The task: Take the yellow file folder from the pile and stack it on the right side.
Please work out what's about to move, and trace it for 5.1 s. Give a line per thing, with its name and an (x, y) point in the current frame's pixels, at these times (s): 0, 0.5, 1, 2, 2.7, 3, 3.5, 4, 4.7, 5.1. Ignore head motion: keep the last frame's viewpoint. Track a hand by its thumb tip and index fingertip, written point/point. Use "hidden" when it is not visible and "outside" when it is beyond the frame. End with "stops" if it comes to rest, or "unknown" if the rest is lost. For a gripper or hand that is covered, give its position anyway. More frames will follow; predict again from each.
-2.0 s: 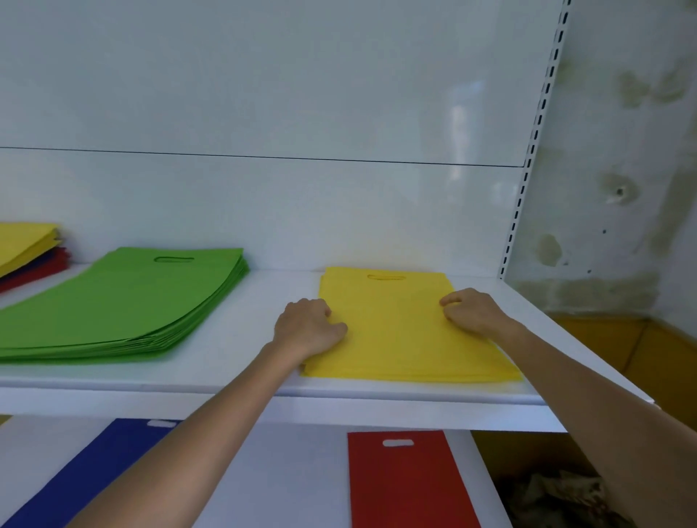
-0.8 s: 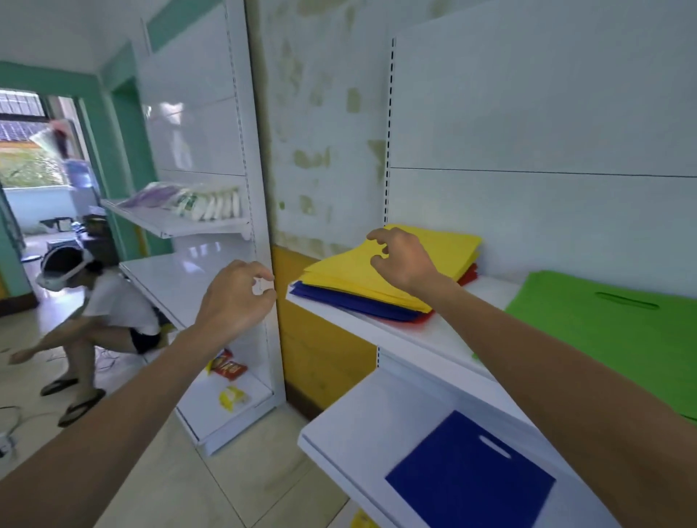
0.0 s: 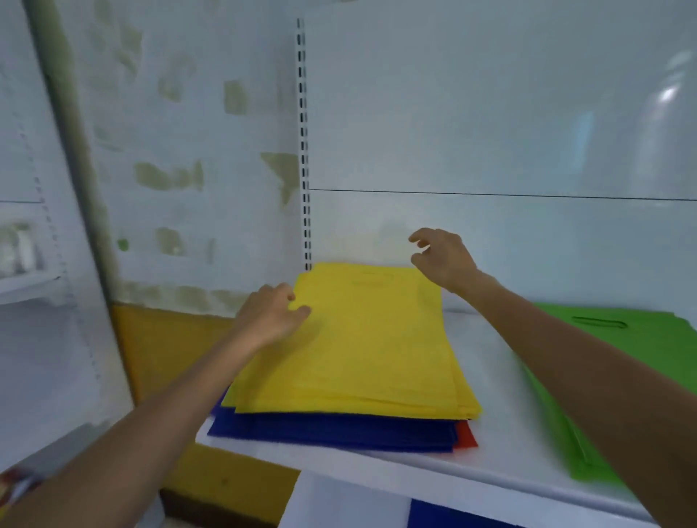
yellow bag-style folder: (359, 335) (366, 333) (368, 318) (569, 299) hidden outside outside outside outside outside
left hand: (306, 304)/(291, 296) (310, 309)/(293, 295) (292, 295)/(289, 301) (466, 275)/(466, 247) unknown
right hand: (415, 257)/(408, 240) (435, 319)/(454, 311) (435, 301)/(449, 294) outside unknown

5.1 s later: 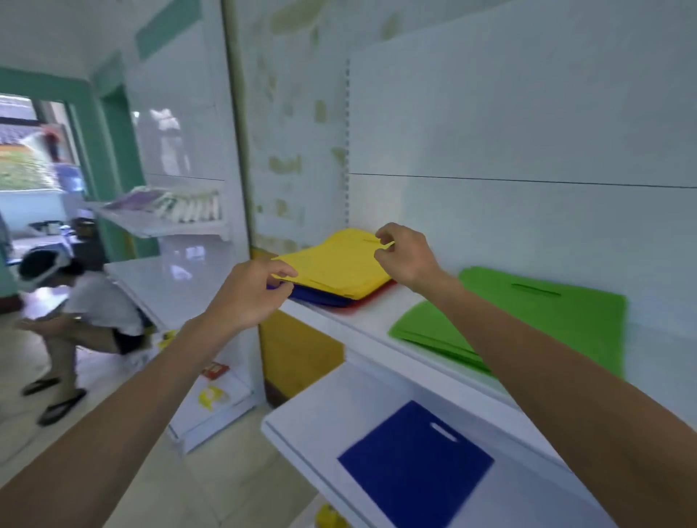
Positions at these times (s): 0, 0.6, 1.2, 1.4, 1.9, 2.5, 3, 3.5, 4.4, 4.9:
yellow bag-style folder: (338, 261) (338, 261) (338, 261) (343, 262) (344, 263) (354, 254) (612, 344) hidden outside outside
left hand: (288, 283)/(299, 275) (254, 261)/(262, 254) (296, 252)/(298, 253) (300, 249)/(301, 250) (296, 247)/(297, 250) (289, 229)/(300, 231) (438, 272)/(460, 268) outside outside outside
right hand: (380, 251)/(377, 235) (315, 226)/(316, 216) (386, 229)/(396, 225) (386, 260)/(408, 262) (389, 253)/(393, 254) (382, 227)/(388, 222) outside unknown

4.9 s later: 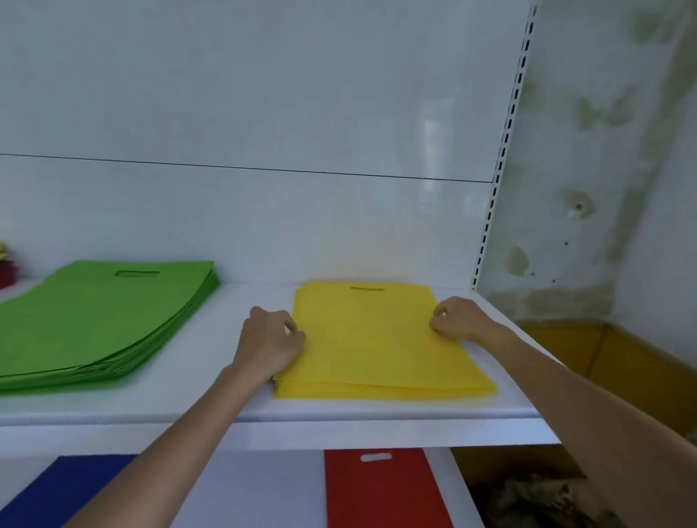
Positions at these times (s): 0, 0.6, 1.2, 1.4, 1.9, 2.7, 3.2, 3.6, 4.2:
yellow bag-style folder: (372, 335) (369, 310) stops
yellow bag-style folder: outside outside outside outside outside outside outside outside (272, 473)
left hand: (298, 330)/(299, 325) (185, 302)/(190, 295) outside outside outside outside outside outside (185, 384)/(227, 352)
right hand: (436, 323)/(440, 320) (298, 272)/(303, 260) outside outside outside outside outside outside outside/(567, 477)

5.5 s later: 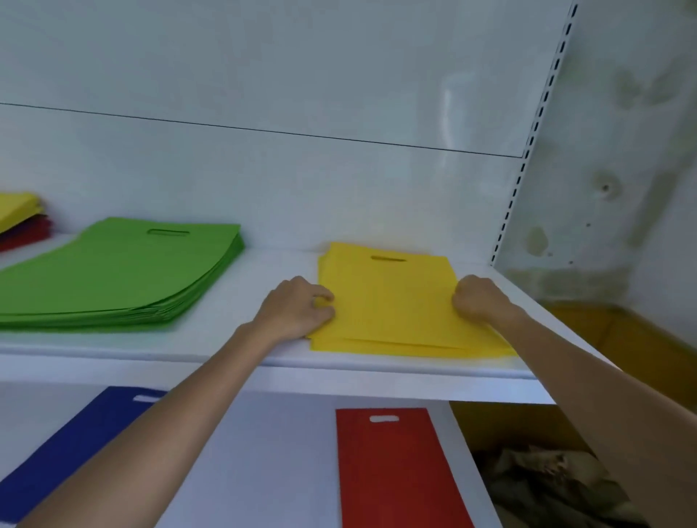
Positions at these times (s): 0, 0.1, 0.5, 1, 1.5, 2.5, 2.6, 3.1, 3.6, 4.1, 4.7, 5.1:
yellow bag-style folder: (392, 299) (392, 301) (409, 283) (409, 283) (409, 283) (409, 283) (409, 283) (409, 283) (409, 283) (409, 283) (409, 283) hidden
yellow bag-style folder: (15, 209) (15, 209) (15, 209) (15, 209) (15, 209) (60, 265) (59, 257) (60, 240) (282, 278) (517, 419) (460, 298) (391, 300)
left hand: (332, 305)/(336, 295) (329, 302)/(331, 290) (82, 267)/(101, 254) outside outside outside outside outside (10, 238)/(44, 213) (343, 359)/(367, 325) (363, 278)/(370, 259) (342, 307)/(328, 284)
right hand: (461, 295)/(463, 302) (462, 292)/(462, 292) (244, 226)/(238, 207) outside outside outside outside outside (194, 242)/(220, 222) (679, 507)/(694, 443) (541, 286)/(545, 266) (444, 301)/(448, 286)

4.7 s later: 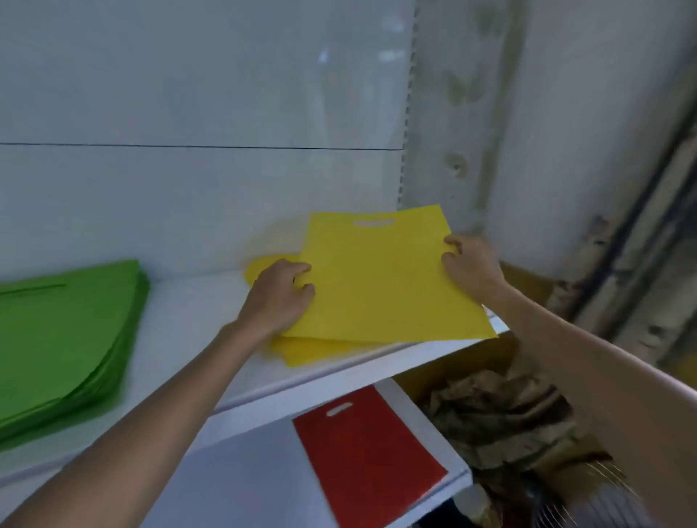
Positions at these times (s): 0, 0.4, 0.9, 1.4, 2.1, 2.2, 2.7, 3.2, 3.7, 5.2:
yellow bag-style folder: (379, 278) (319, 297) (307, 281) stops
yellow bag-style folder: outside outside outside outside outside outside outside outside outside (354, 277)
left hand: (310, 283)/(308, 263) (296, 317)/(270, 298) (186, 304)/(190, 287) unknown
right hand: (450, 253)/(446, 236) (375, 284)/(372, 271) (293, 240)/(287, 227) outside unknown

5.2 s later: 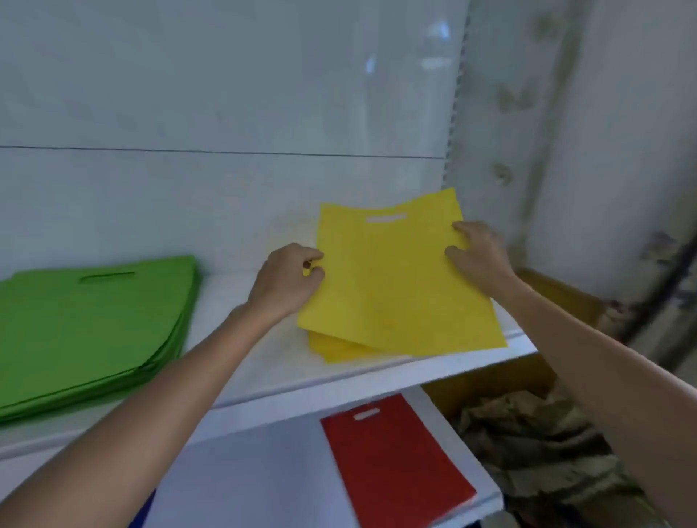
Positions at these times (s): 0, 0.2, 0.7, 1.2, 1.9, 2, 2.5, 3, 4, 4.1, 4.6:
yellow bag-style folder: (392, 280) (386, 280) (332, 292) stops
left hand: (317, 265)/(322, 251) (311, 271)/(312, 264) (306, 291)/(298, 280) outside unknown
right hand: (449, 245)/(456, 220) (421, 244)/(423, 223) (383, 253)/(387, 244) (45, 269)/(27, 245) outside outside outside outside outside outside outside

